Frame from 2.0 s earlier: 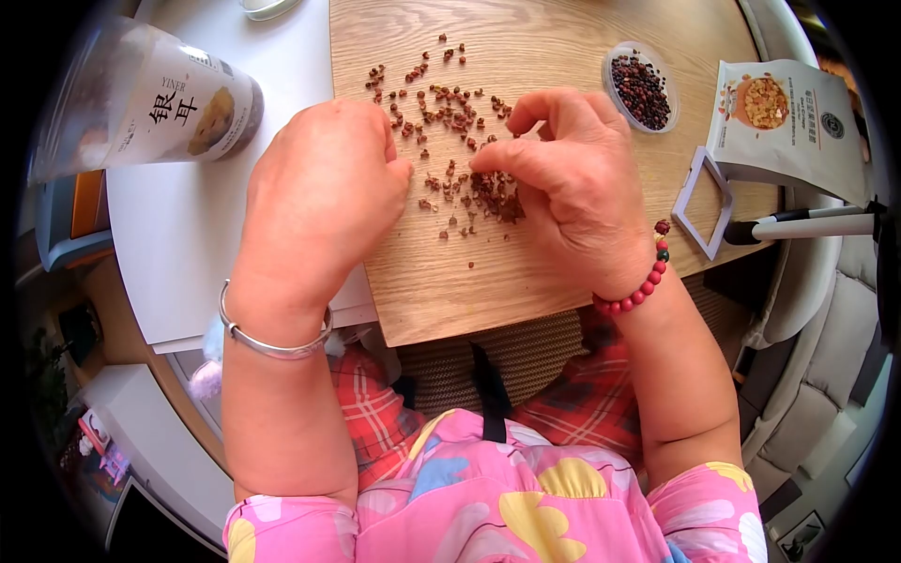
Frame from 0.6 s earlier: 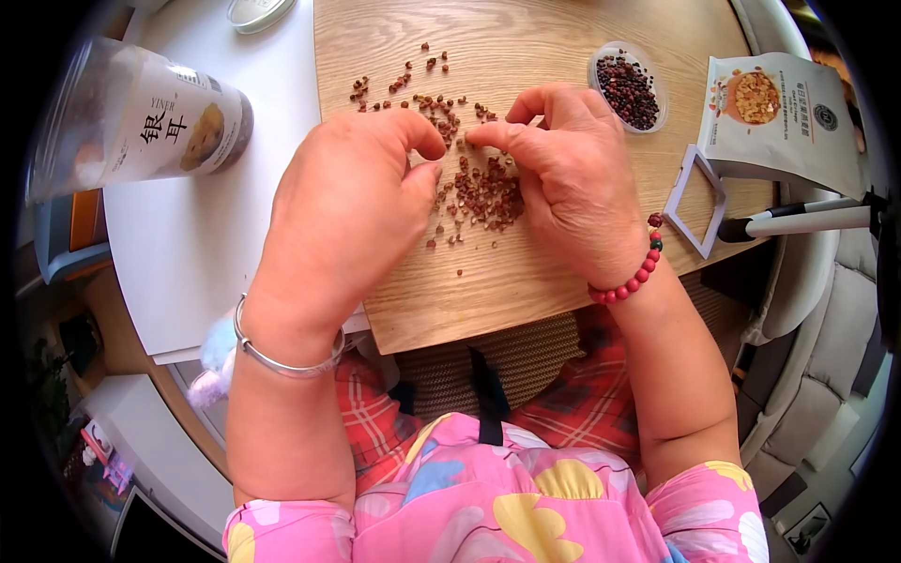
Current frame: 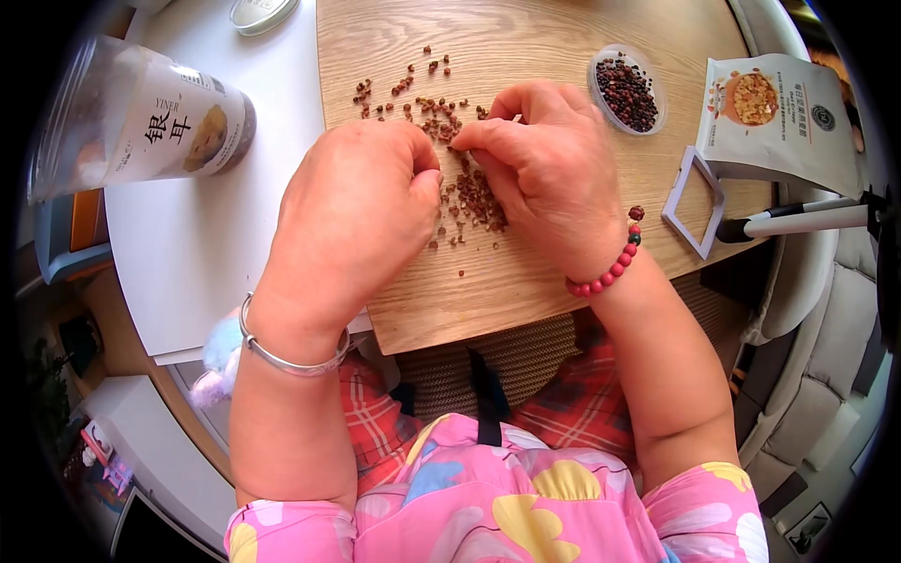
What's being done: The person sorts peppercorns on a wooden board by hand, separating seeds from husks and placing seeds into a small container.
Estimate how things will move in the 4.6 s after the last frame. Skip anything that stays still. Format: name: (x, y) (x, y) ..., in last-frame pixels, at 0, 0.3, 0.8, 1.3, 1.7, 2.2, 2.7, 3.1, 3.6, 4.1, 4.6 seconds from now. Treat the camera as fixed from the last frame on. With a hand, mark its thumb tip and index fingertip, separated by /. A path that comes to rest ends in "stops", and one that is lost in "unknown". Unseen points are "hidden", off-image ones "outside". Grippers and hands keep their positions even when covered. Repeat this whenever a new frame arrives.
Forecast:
reddish-brown peppercorn: hidden hidden hidden (451, 161) (467, 158) (481, 158) (487, 166) (489, 175) (494, 196) (499, 184) (502, 179)
left hand: (416, 175)/(410, 173) (421, 173)/(411, 171) (418, 162)/(409, 164) (423, 164)/(410, 167) (449, 148)/(444, 161) (469, 154)/(469, 167) (479, 160)/(476, 168) (489, 169)/(478, 173) (490, 194)/(475, 205) (492, 181)/(485, 185) (493, 174)/(488, 178)
right hand: (487, 149)/(474, 144) (487, 153)/(478, 145) (486, 155)/(484, 143) (471, 162)/(469, 152) (485, 162)/(487, 154) (502, 173)/(497, 157) (506, 175)/(503, 161) (512, 183)/(513, 171) (513, 199)/(520, 192) (507, 191)/(507, 190) (512, 181)/(505, 178)

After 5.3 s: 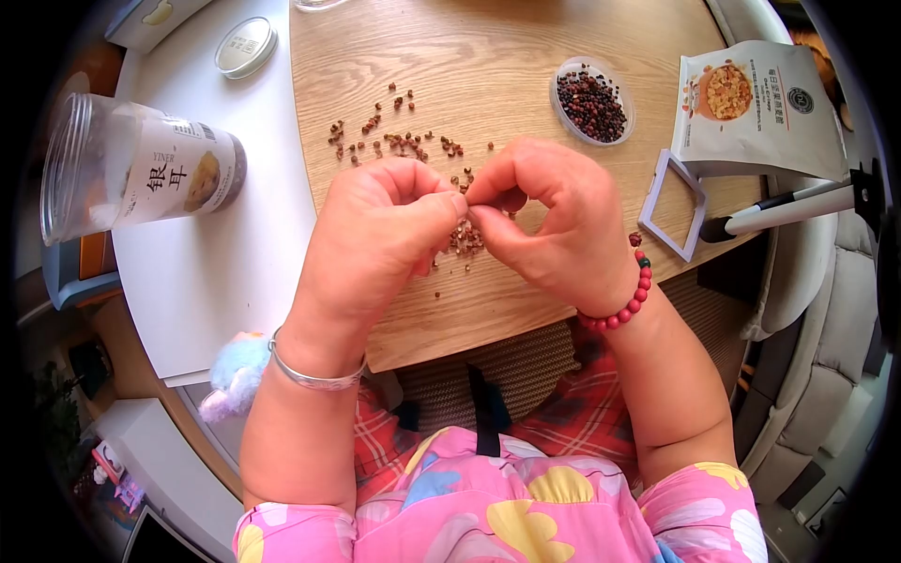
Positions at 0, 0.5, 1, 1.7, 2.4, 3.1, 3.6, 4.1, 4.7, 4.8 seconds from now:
small dark peppercorn seed: hidden hidden hidden (517, 101) (519, 103) (598, 97) hidden hidden hidden hidden
left hand: (463, 195)/(455, 203) (465, 198)/(457, 199) (473, 197)/(463, 198) (409, 210)/(405, 217) (415, 217)/(409, 218) (402, 235)/(390, 232) (382, 207)/(374, 208) unknown
right hand: (484, 205)/(486, 198) (477, 208)/(478, 199) (477, 209)/(478, 194) (590, 125)/(584, 110) (532, 105)/(534, 101) (610, 103)/(610, 93) (451, 211)/(453, 206) (468, 201)/(455, 200) (437, 205)/(431, 206) (430, 204)/(427, 206)

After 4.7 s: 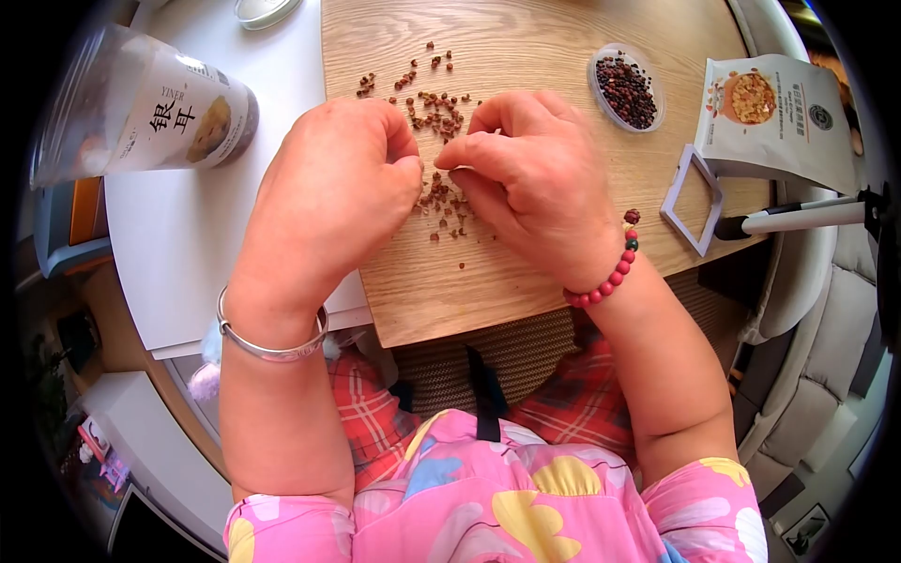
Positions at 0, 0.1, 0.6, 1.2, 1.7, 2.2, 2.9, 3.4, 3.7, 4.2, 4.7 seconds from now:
reddish-brown peppercorn: hidden (433, 172) (458, 139) (476, 136) hidden hidden hidden hidden hidden hidden hidden
reddish-brown peppercorn: hidden hidden hidden hidden hidden hidden hidden (493, 111) (489, 117) (572, 80) (621, 78)
left hand: (395, 157)/(387, 162) (397, 156)/(388, 161) (445, 136)/(441, 145) (464, 129)/(462, 145) (432, 127)/(426, 138) (423, 139)/(443, 117) (419, 143)/(431, 134) (418, 140)/(420, 134) stops
right hand: (469, 170)/(462, 170) (461, 168)/(458, 169) (470, 145)/(475, 138) (490, 144)/(485, 133) (528, 138)/(524, 135) (533, 115)/(510, 108) (514, 108)/(513, 103) (515, 110)/(516, 108) (503, 109)/(507, 108) (585, 76)/(565, 90) (631, 76)/(608, 87)

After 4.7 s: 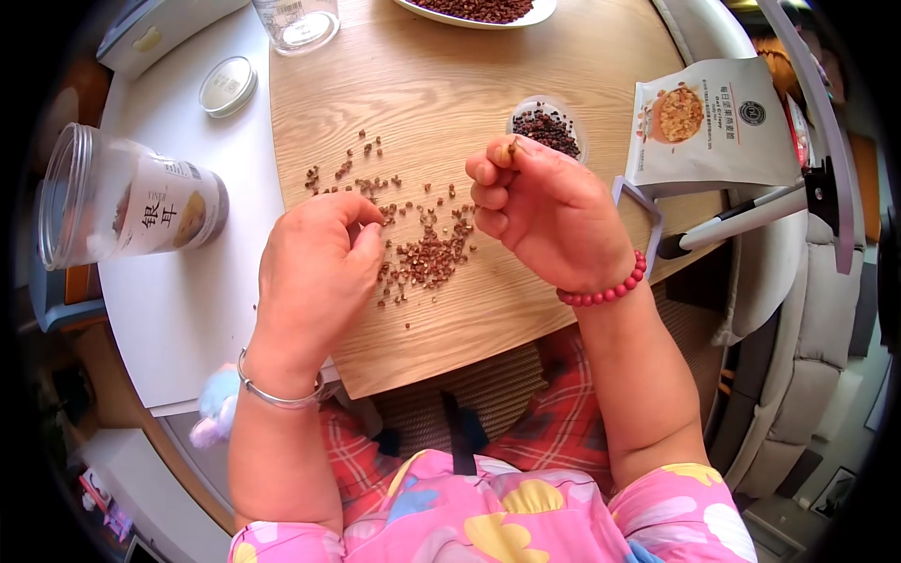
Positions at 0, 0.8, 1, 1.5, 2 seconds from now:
right hand: (522, 142)/(501, 159) (544, 145)/(549, 140) (464, 183)/(461, 179) (435, 199)/(435, 195) (427, 206)/(424, 201)

